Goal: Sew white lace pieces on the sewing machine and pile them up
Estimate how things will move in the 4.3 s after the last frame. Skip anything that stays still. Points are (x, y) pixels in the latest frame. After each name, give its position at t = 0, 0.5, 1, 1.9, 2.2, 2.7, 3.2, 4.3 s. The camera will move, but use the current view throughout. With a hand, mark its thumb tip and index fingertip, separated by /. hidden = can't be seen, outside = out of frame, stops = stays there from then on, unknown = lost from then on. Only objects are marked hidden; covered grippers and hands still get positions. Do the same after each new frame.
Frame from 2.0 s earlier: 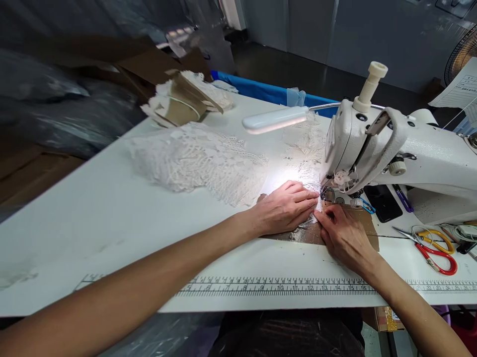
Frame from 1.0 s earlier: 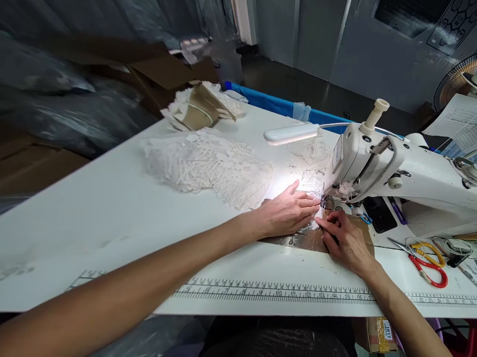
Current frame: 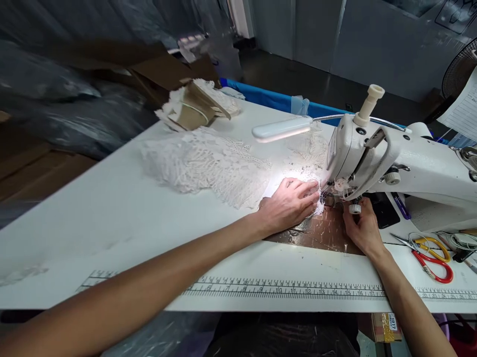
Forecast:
left hand: (315, 200)/(315, 197) (318, 209)/(313, 211) (318, 206)/(316, 210) (321, 207)/(312, 209) (318, 209)/(315, 210) (317, 211)/(314, 215) (316, 214)/(308, 217) (314, 212)/(307, 210)
right hand: (344, 209)/(337, 205) (340, 214)/(334, 209) (339, 215)/(333, 212) (336, 216)/(327, 207) (336, 216)/(328, 207) (330, 219)/(321, 208) (328, 222)/(319, 209) (340, 200)/(340, 211)

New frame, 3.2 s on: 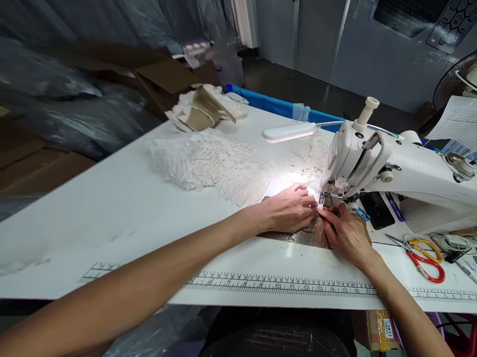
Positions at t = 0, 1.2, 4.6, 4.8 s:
white lace piece: (312, 185) (308, 178) (299, 188) (299, 188)
white lace piece: hidden hidden (290, 247) (309, 244)
left hand: (314, 214)/(307, 217) (313, 212)/(305, 211) (299, 232)/(297, 236) (318, 284)/(318, 290)
right hand: (326, 222)/(317, 210) (338, 201)/(338, 212) (334, 266)/(311, 243) (307, 275)/(296, 228)

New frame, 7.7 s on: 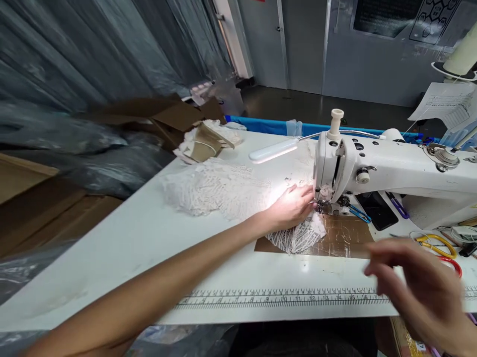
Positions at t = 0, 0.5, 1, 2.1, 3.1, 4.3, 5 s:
white lace piece: (300, 231) (300, 224) (299, 208) (299, 213) stops
left hand: (314, 201)/(311, 205) (306, 216)/(304, 215) (301, 211)/(299, 218) (306, 233)/(303, 239) (309, 230)/(311, 234) (310, 232)/(308, 236) (314, 237)/(311, 240)

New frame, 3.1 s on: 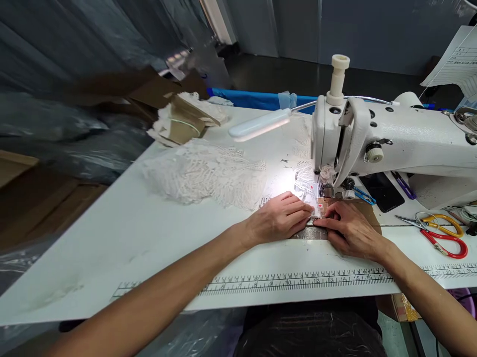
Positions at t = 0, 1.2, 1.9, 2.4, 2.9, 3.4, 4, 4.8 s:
left hand: (309, 215)/(312, 219) (311, 217)/(309, 220) (316, 222)/(312, 225) (309, 219)/(314, 217) (309, 218)/(312, 219) (311, 219)/(309, 223) (309, 214)/(311, 215) (306, 212)/(304, 218)
right hand: (330, 230)/(313, 226) (338, 212)/(321, 207) (330, 221)/(316, 217) (337, 212)/(321, 209) (332, 218)/(315, 208) (332, 215)/(318, 201) (333, 215)/(322, 201) (327, 230)/(311, 224)

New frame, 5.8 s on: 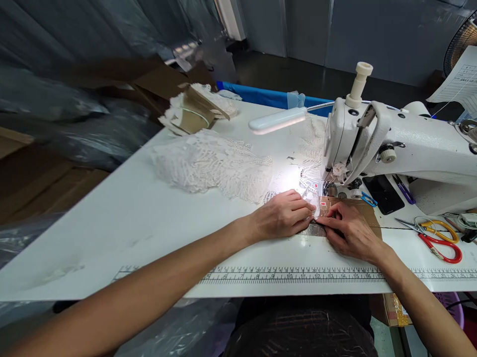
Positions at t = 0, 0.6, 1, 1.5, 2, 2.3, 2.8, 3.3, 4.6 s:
white lace piece: (308, 196) (307, 194) (308, 191) (309, 193) (309, 192) (309, 190) stops
left hand: (313, 215)/(310, 219) (310, 207)/(313, 203) (311, 209)/(309, 206) (315, 213)/(316, 204) (313, 211)/(314, 204) (316, 207)/(314, 203) (318, 205)/(317, 199) stops
right hand: (329, 227)/(313, 221) (329, 226)/(312, 217) (329, 226)/(311, 218) (328, 226)/(312, 217) (329, 226)/(312, 217) (329, 224)/(314, 214) (330, 218)/(316, 209) (333, 216)/(322, 206) (332, 220)/(320, 212)

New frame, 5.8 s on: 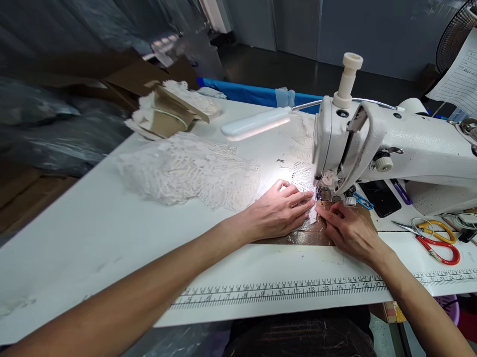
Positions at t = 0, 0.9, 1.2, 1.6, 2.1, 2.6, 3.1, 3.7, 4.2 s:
white lace piece: (304, 190) (301, 192) (302, 190) (304, 187) stops
left hand: (308, 212)/(312, 204) (307, 212)/(312, 204) (307, 212)/(312, 205) (308, 213)/(312, 207) (307, 213)/(311, 207) (307, 212)/(313, 206) (309, 200)/(309, 198) (309, 200)/(309, 204) (311, 207)/(310, 208)
right hand: (326, 224)/(313, 212) (325, 227)/(310, 215) (325, 227)/(310, 216) (325, 225)/(310, 216) (325, 224)/(310, 215) (326, 225)/(310, 215) (324, 217)/(314, 203) (329, 214)/(323, 211) (323, 222)/(313, 211)

